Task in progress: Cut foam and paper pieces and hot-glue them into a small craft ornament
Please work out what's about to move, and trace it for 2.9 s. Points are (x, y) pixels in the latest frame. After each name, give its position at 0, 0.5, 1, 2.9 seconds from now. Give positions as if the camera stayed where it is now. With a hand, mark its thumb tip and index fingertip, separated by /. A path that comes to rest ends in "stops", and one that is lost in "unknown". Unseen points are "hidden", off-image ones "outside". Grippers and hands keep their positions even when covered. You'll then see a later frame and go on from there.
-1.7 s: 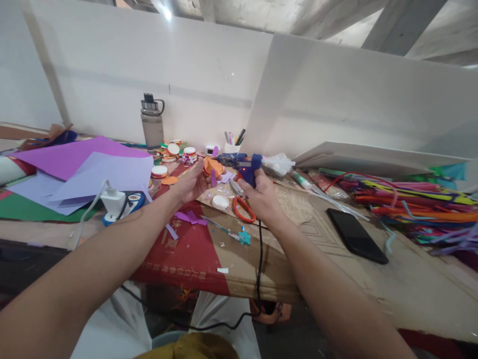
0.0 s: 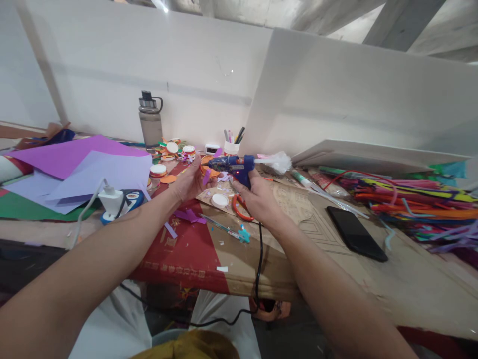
blue hot glue gun: (240, 167) (240, 167) (241, 166) (250, 163)
right hand: (233, 181)/(230, 164) (233, 181)/(230, 165) (234, 180)/(231, 166) (241, 175)/(241, 169)

